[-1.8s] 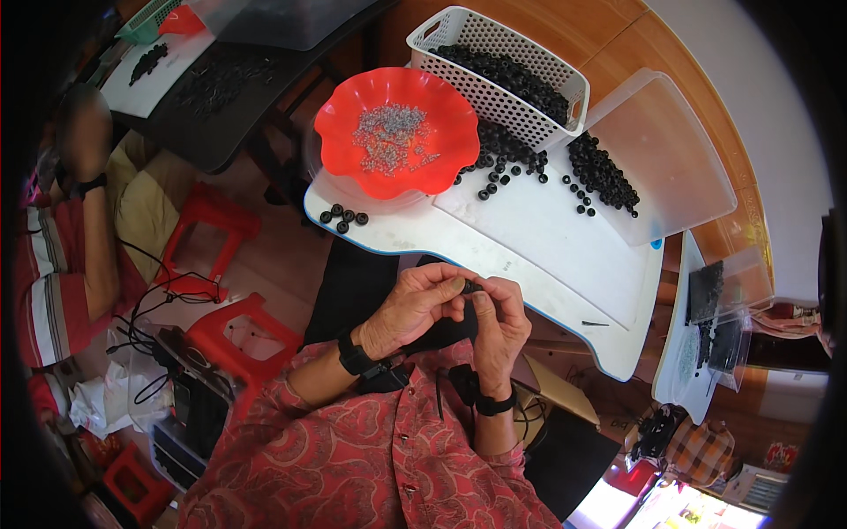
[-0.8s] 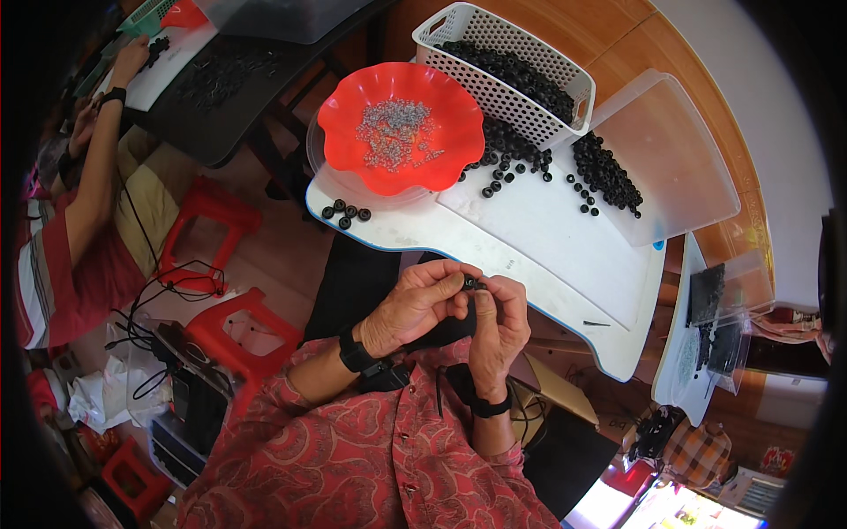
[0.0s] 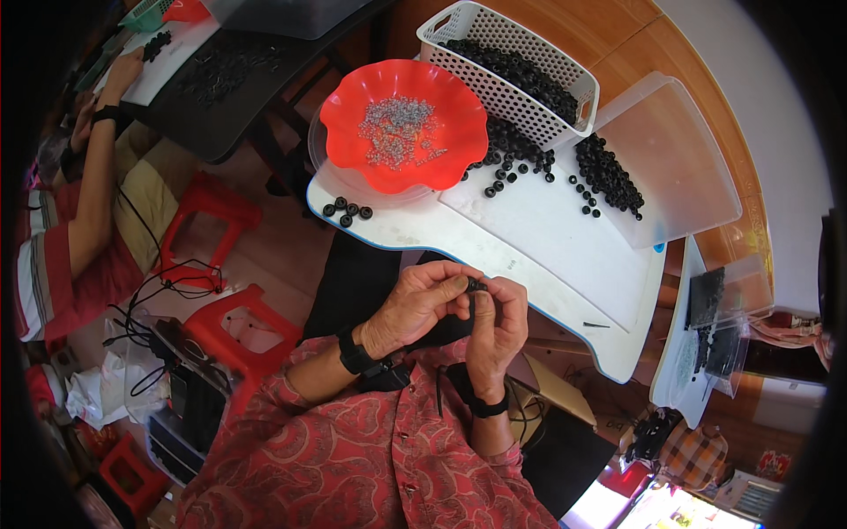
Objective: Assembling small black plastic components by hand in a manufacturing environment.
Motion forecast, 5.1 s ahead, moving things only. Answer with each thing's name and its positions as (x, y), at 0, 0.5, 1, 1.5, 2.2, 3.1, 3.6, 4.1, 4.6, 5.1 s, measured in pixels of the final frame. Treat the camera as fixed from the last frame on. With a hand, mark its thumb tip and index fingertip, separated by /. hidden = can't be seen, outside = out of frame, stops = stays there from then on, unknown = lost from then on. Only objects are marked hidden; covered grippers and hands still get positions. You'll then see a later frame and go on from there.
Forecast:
round black plastic cap: (472, 284) (469, 286) (464, 286) (460, 301) (451, 304) (448, 296) (447, 288) (447, 285) (447, 291) (447, 297)
left hand: (459, 278)/(477, 273) (459, 280)/(475, 274) (456, 283)/(463, 277) (451, 294)/(458, 290) (444, 294)/(450, 295) (440, 282)/(447, 280) (440, 284)/(449, 277) (435, 280)/(445, 273) (439, 283)/(448, 280) (439, 287)/(448, 284)
right hand: (482, 292)/(487, 286) (479, 292)/(485, 285) (470, 296)/(474, 286) (462, 312)/(466, 300) (454, 315)/(459, 300) (444, 311)/(451, 282) (449, 303)/(460, 295) (448, 303)/(454, 298) (449, 309)/(456, 301) (442, 311)/(452, 282)

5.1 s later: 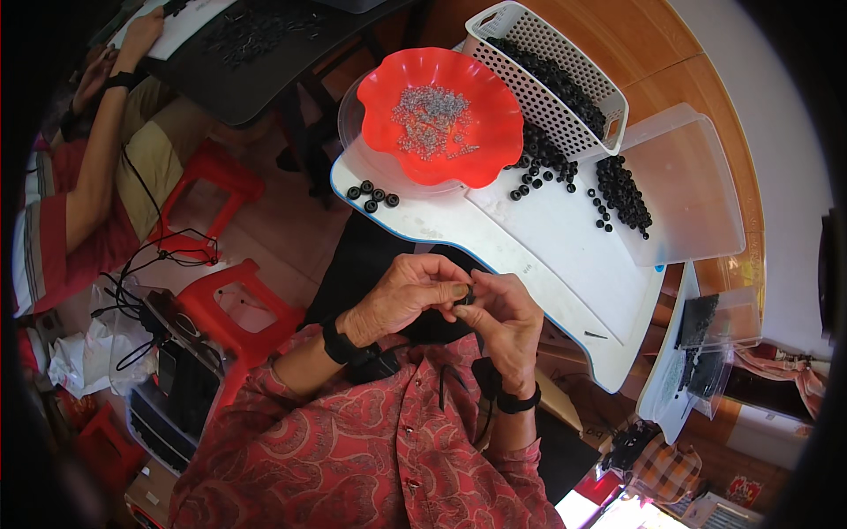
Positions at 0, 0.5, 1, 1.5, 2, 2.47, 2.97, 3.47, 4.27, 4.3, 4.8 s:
round black plastic cap: (467, 295) (466, 294) (472, 290) (477, 293) (475, 296) (473, 298) (471, 301) (486, 311) (481, 281) (480, 279) (472, 241)
left hand: (461, 285)/(468, 282) (457, 283)/(461, 272) (474, 316)/(485, 273) (474, 300)/(487, 268) (463, 291)/(476, 276) (462, 293)/(475, 276) (470, 333)/(488, 277) (476, 331)/(498, 284) (468, 276)/(482, 265) (468, 274)/(482, 264) (471, 242)/(472, 231)
right hand: (460, 308)/(473, 281) (460, 304)/(468, 277) (467, 302)/(478, 280) (469, 305)/(481, 282) (458, 307)/(472, 284) (456, 310)/(470, 285) (462, 311)/(477, 292) (469, 325)/(502, 290) (487, 301)/(500, 283) (488, 299)/(499, 283) (503, 294)/(511, 285)

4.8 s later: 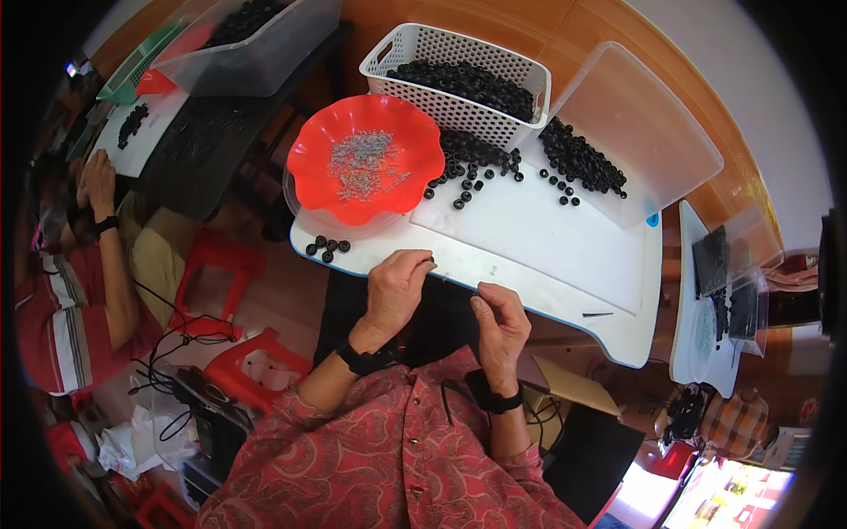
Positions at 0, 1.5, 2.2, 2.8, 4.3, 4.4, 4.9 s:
round black plastic cap: (430, 261) (410, 277) (404, 277) (405, 281) hidden hidden (409, 282)
left hand: (429, 261)/(428, 251) (398, 272)/(412, 267) (391, 275)/(406, 269) (394, 277)/(409, 270) unknown
right hand: (477, 301)/(482, 291) (459, 236)/(458, 227) (403, 183)/(404, 181) (418, 169)/(424, 166) (454, 248)/(451, 236) (449, 252)/(448, 238) (449, 255)/(442, 246)

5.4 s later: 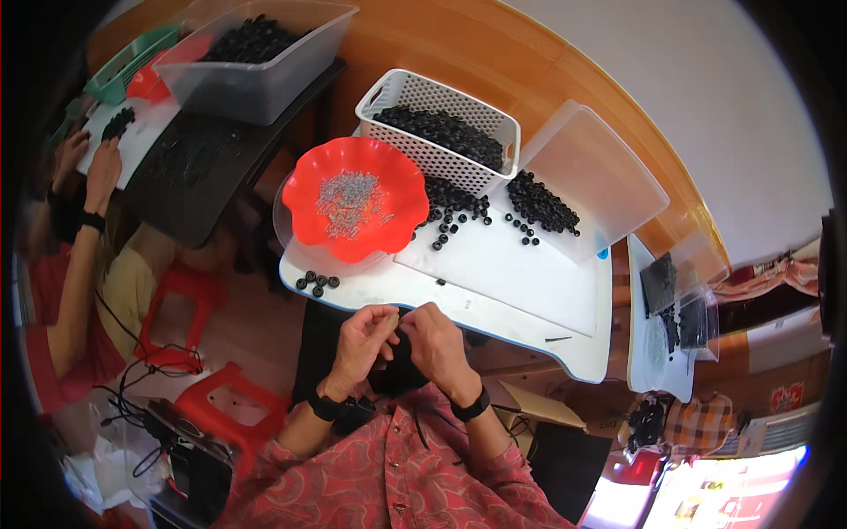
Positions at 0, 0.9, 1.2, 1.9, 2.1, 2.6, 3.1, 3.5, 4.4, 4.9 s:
round black plastic cap: (398, 321) hidden hidden (437, 330) (435, 329) (432, 324) (429, 320) (424, 314) (413, 301) (430, 317)
left hand: (391, 318)/(397, 314) (419, 324)/(418, 325) (423, 316)/(423, 325) (431, 325)/(434, 325) (432, 327)/(433, 324) (434, 329)/(431, 332) (429, 311)/(424, 322) (419, 293)/(409, 293) (409, 299)/(422, 287) (421, 320)/(431, 303)
right hand: (408, 326)/(410, 321) (428, 331)/(418, 335) (426, 332)/(423, 334) (439, 337)/(443, 333) (448, 337)/(441, 335) (443, 338)/(439, 341) (445, 337)/(449, 334) (448, 334)/(451, 330) (446, 332)/(449, 327) (454, 334)/(459, 328)

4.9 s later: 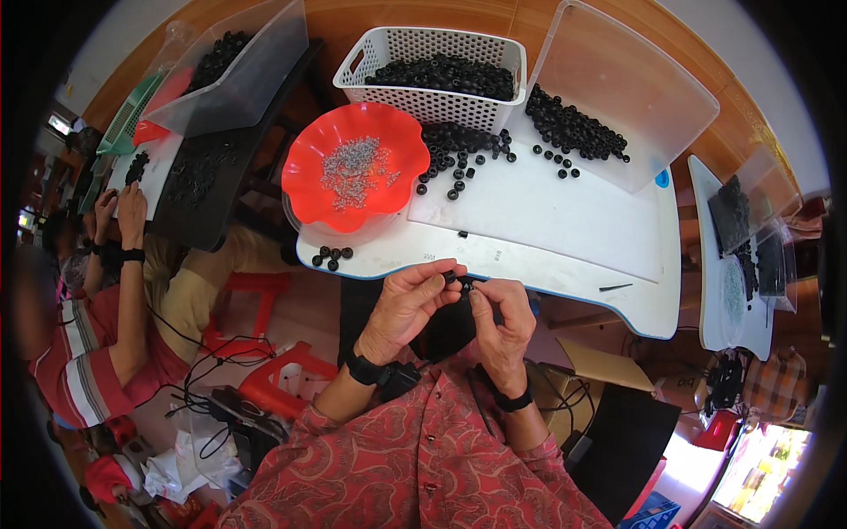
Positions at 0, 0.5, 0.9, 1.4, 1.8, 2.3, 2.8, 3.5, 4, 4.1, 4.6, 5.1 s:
round black plastic cap: (450, 276) (457, 285) (460, 291) (462, 301) (460, 297) (441, 284) (440, 281) (449, 282) stops
small black plastic insert: (462, 234) (462, 234) (462, 234) (462, 234) (462, 234) (462, 234) (464, 239) (457, 273) (456, 278) stops
left hand: (438, 280)/(450, 260) (447, 290)/(457, 270) (449, 292)/(459, 276) (454, 302)/(465, 293) (447, 294)/(462, 285) (430, 282)/(443, 275) (426, 279)/(441, 270) (435, 281)/(449, 266) unknown
right hand: (476, 293)/(480, 285) (473, 294)/(477, 286) (472, 297)/(474, 291) (468, 306)/(470, 301) (468, 300)/(468, 299) (475, 251)/(473, 241) (471, 244)/(471, 237) (463, 280)/(463, 265) (462, 286)/(461, 278) stops

